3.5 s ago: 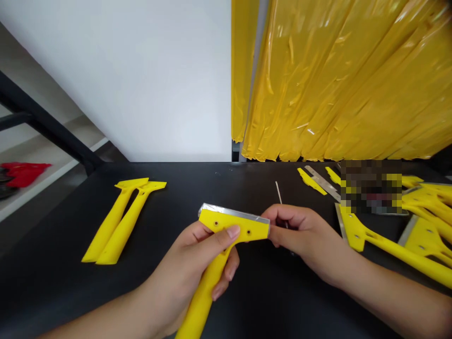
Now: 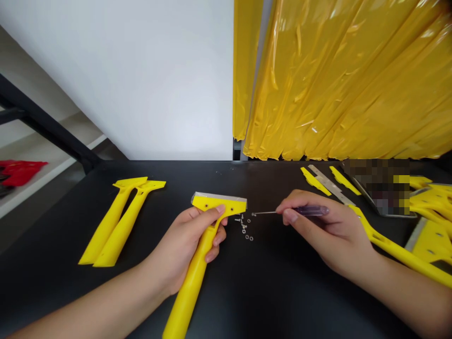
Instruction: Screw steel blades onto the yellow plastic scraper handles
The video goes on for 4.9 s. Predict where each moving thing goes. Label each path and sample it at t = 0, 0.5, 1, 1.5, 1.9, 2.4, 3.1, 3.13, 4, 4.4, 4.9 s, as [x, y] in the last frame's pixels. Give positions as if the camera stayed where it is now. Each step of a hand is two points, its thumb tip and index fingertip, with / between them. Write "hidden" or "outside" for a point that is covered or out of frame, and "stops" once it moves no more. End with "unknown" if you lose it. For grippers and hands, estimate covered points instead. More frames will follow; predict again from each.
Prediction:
yellow scraper with steel blade: [203, 246] [213, 259] [213, 263] [211, 258] [211, 259] [211, 260] [206, 260] [205, 261] [198, 263] stops
small red and purple screwdriver: [291, 212] [297, 208] [294, 212] [293, 211] [291, 216] [291, 230] [280, 225] [280, 227] [273, 230] stops
small silver screw: [254, 214] [247, 221] [245, 224] [242, 222] [243, 223] [242, 224] [238, 222] [238, 222] [234, 219] stops
left hand: [225, 206]/[226, 225] [237, 219]/[234, 242] [238, 221]/[237, 245] [235, 217]/[233, 238] [236, 218]/[232, 241] [236, 216]/[232, 238] [238, 218]/[223, 247] [237, 218]/[222, 246] [233, 214]/[220, 237] stops
right hand: [284, 213]/[279, 216] [301, 206]/[293, 209] [298, 208]/[290, 213] [296, 206]/[289, 210] [292, 218]/[286, 220] [292, 241]/[282, 242] [282, 237]/[284, 225] [282, 238]/[283, 227] [274, 237]/[280, 236] [276, 236]/[282, 238] [277, 234]/[281, 236]

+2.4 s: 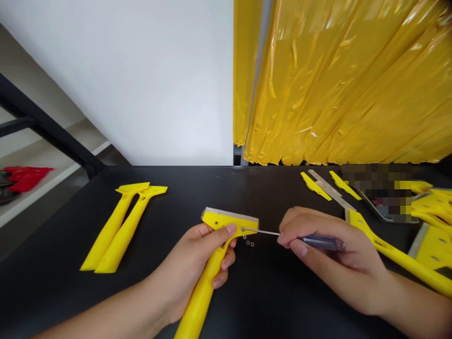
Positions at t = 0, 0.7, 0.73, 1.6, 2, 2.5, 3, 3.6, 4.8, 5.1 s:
yellow scraper with steel blade: [212, 266] [207, 266] [206, 267] [199, 269] stops
small red and purple screwdriver: [291, 236] [280, 231] [281, 232] [273, 236] [273, 235] [274, 235] [273, 232] [275, 233] stops
small silver screw: [243, 230] [239, 228] [239, 228] [235, 225] stops
left hand: [237, 222]/[233, 244] [239, 224]/[225, 253] [238, 223]/[224, 252] [234, 219]/[221, 243] [233, 218]/[222, 241] [234, 219]/[222, 241] [233, 218]/[223, 241] [233, 218]/[224, 241] [234, 218]/[222, 245] [236, 221]/[223, 247]
right hand: [293, 247]/[282, 248] [282, 243]/[284, 231] [283, 244]/[283, 232] [275, 242]/[281, 242] [277, 242]/[283, 244] [278, 240]/[282, 242] [280, 240]/[279, 237] [277, 240]/[283, 241] [279, 239]/[278, 239] [279, 243]/[279, 240]

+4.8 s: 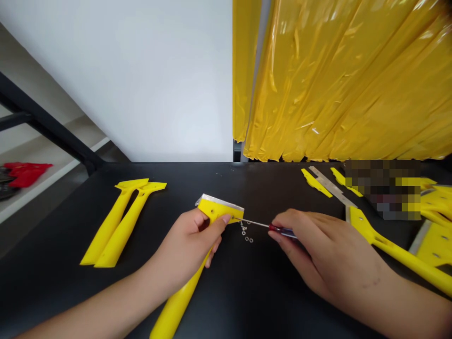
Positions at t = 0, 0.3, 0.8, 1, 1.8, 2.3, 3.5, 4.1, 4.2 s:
yellow scraper with steel blade: [199, 262] [200, 264] [205, 241] [209, 247] [239, 295] [233, 286] [205, 240] stops
small red and purple screwdriver: [273, 228] [276, 229] [294, 229] [287, 228] [292, 233] [294, 232] [277, 217] stops
small silver screw: [233, 218] [235, 220] [236, 201] [244, 211] [289, 290] [282, 273] [239, 203] stops
left hand: [233, 214]/[220, 240] [235, 216]/[222, 242] [219, 200]/[226, 203] [221, 203]/[231, 216] [267, 266]/[270, 274] [257, 251]/[255, 249] [218, 198]/[215, 207] stops
right hand: [278, 235]/[277, 235] [278, 239]/[278, 236] [270, 240]/[260, 239] [262, 236]/[248, 227] [266, 244]/[270, 257] [276, 237]/[262, 253] [279, 212]/[276, 214] stops

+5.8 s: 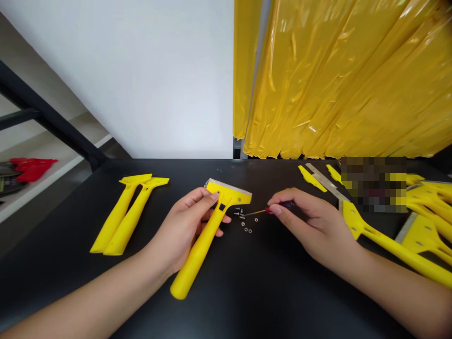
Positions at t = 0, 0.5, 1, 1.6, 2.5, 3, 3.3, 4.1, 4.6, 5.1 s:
yellow scraper with steel blade: [209, 231] [209, 231] [208, 231] [208, 231] [211, 247] [224, 265] [224, 266] [224, 265] stops
small red and purple screwdriver: [269, 210] [270, 209] [273, 210] [276, 213] [296, 208] [290, 214] [291, 213] [288, 213] [287, 219] [284, 229]
small silver screw: [239, 199] [239, 199] [238, 199] [238, 200] [255, 223] [265, 239] [265, 239] [265, 238] stops
left hand: [221, 195]/[218, 201] [220, 195]/[217, 200] [221, 195]/[218, 201] [222, 196]/[218, 201] [226, 204]/[229, 207] [243, 224]/[247, 228] [243, 223]/[246, 227] [243, 223]/[248, 227] [243, 222]/[244, 226] [243, 222]/[244, 225]
right hand: [273, 207]/[270, 209] [273, 207]/[269, 208] [275, 207]/[273, 208] [280, 211]/[277, 212] [299, 210]/[297, 205] [296, 212]/[294, 209] [298, 211]/[296, 210] [293, 210]/[291, 207] [294, 224]/[291, 221] [292, 237]/[289, 243]

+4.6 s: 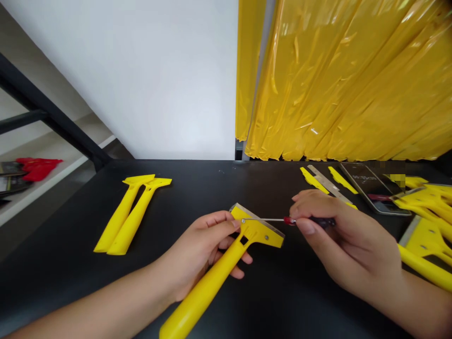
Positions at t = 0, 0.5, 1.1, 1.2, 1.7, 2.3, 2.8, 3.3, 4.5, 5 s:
yellow scraper with steel blade: [225, 265] [223, 265] [223, 265] [222, 264] [215, 259] [211, 254] stops
small red and purple screwdriver: [290, 220] [287, 230] [289, 228] [289, 228] [284, 230] [277, 222] [275, 220] [276, 220] [272, 217] [276, 218]
small silver screw: [266, 236] [266, 236] [265, 238] [263, 237] [249, 220] hidden hidden hidden hidden hidden
small silver screw: [243, 220] [243, 219] [244, 222] [244, 221] [236, 212] [230, 206] [230, 204] [230, 206] [229, 203] [231, 207]
left hand: [246, 223]/[246, 227] [246, 223]/[246, 226] [247, 223]/[247, 229] [248, 223]/[246, 230] [240, 216]/[231, 222] [235, 210]/[224, 217] [235, 209]/[226, 217] [234, 208]/[226, 217] [235, 206]/[224, 214] [236, 210]/[229, 215]
right hand: [297, 225]/[294, 223] [295, 239]/[292, 244] [299, 233]/[294, 238] [298, 234]/[295, 237] [289, 239]/[291, 241] [281, 234]/[285, 234] [279, 229]/[281, 225] [279, 227]/[282, 223] [276, 228]/[278, 228] [279, 225]/[280, 221]

